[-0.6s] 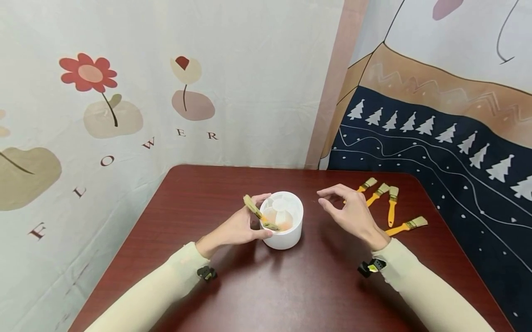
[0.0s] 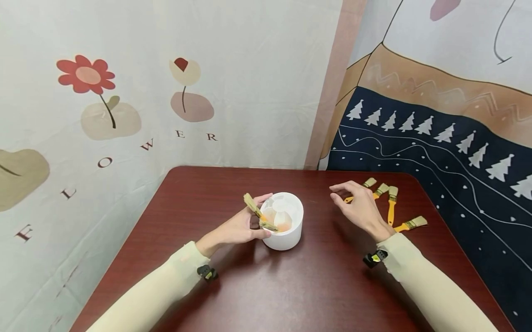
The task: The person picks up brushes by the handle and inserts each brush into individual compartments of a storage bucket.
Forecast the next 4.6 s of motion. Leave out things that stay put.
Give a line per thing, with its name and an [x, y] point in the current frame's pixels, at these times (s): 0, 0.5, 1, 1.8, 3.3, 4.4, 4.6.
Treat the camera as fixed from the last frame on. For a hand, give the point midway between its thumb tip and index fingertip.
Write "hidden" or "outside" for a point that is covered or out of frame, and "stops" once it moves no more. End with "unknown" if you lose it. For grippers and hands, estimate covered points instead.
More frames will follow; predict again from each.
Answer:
yellow-handled brush: [364, 187] [364, 187] [364, 187] [359, 191] [351, 195] [345, 197] [345, 197]
right hand: [324, 193] [332, 190] [342, 186] [348, 190] [339, 198] [335, 191] [334, 191]

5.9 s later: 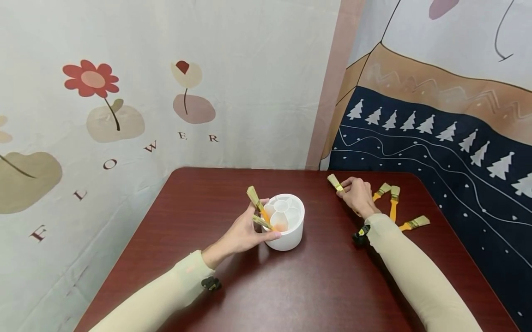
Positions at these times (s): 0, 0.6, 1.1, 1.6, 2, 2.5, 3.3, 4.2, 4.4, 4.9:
yellow-handled brush: [343, 191] [342, 192] [340, 191] [336, 190] [333, 191] [329, 191] [322, 191] [315, 193] [313, 193] [310, 192]
right hand: [333, 190] [332, 187] [330, 187] [327, 188] [324, 188] [320, 189] [313, 190] [306, 192] [304, 192] [301, 193]

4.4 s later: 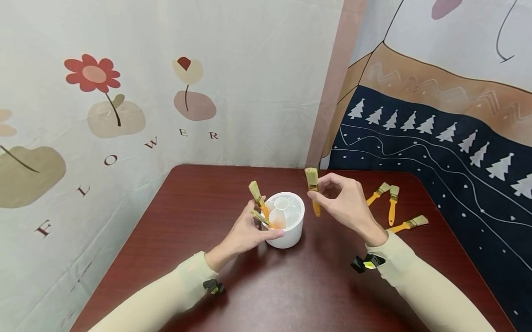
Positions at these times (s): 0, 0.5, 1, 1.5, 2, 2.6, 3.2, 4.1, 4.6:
yellow-handled brush: [313, 191] [311, 190] [306, 190] [299, 196] [292, 203] [290, 210] [287, 217] [283, 222] [281, 221]
right hand: [305, 190] [302, 191] [297, 193] [290, 198] [284, 208] [284, 215] [282, 221] [280, 227] [285, 223]

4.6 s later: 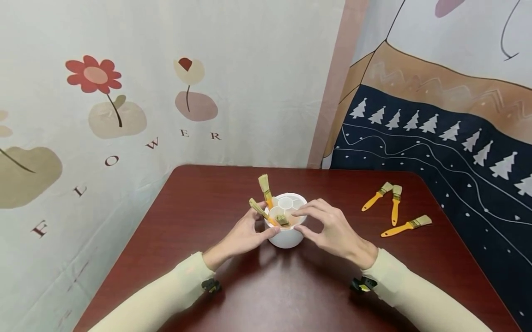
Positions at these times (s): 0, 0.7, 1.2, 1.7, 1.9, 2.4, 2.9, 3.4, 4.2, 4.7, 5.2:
yellow-handled brush: [268, 196] [270, 193] [272, 192] [272, 192] [272, 192] [272, 192] [272, 192] [274, 192] [278, 190] stops
yellow-handled brush: [265, 215] [266, 213] [265, 211] [265, 211] [265, 211] [265, 211] [265, 211] [264, 209] [265, 205] [266, 203] [266, 201]
yellow-handled brush: [283, 221] [281, 220] [278, 221] [278, 221] [278, 221] [278, 221] [278, 221] [277, 220] [276, 219] stops
yellow-handled brush: [378, 196] [378, 196] [378, 196] [378, 196] [378, 196] [375, 195] [375, 195] [371, 199] stops
right hand: [287, 224] [311, 202] [336, 196] [355, 194] [360, 193] [368, 197] [368, 198] [362, 200] [361, 201] [360, 196] [359, 196]

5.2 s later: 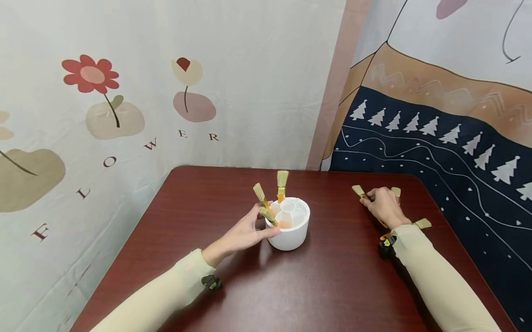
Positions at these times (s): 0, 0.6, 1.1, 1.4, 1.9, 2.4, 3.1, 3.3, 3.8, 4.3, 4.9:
yellow-handled brush: [367, 201] [365, 196] [361, 192] [358, 192] [349, 192] [337, 193] [324, 194] [320, 194] [312, 194] [307, 194] [303, 199]
right hand: [358, 198] [356, 193] [353, 188] [349, 186] [340, 185] [328, 187] [317, 191] [313, 192] [306, 193] [302, 195] [298, 200]

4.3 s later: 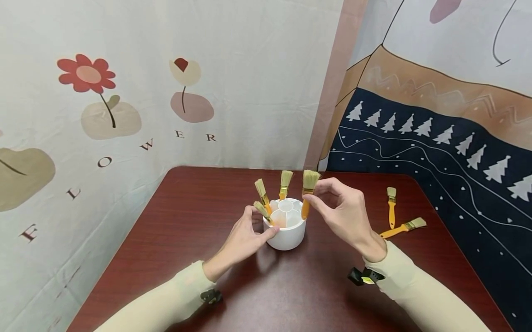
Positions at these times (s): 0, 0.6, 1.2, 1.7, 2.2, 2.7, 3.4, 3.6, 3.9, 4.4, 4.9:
yellow-handled brush: [308, 194] [303, 198] [298, 206] [294, 210] [291, 215] [289, 218] [290, 220] [289, 221] [289, 222] [288, 222] [284, 222]
right hand: [301, 195] [297, 200] [293, 208] [289, 214] [287, 220] [286, 223] [286, 226] [288, 225] [297, 221] [322, 209] [343, 201]

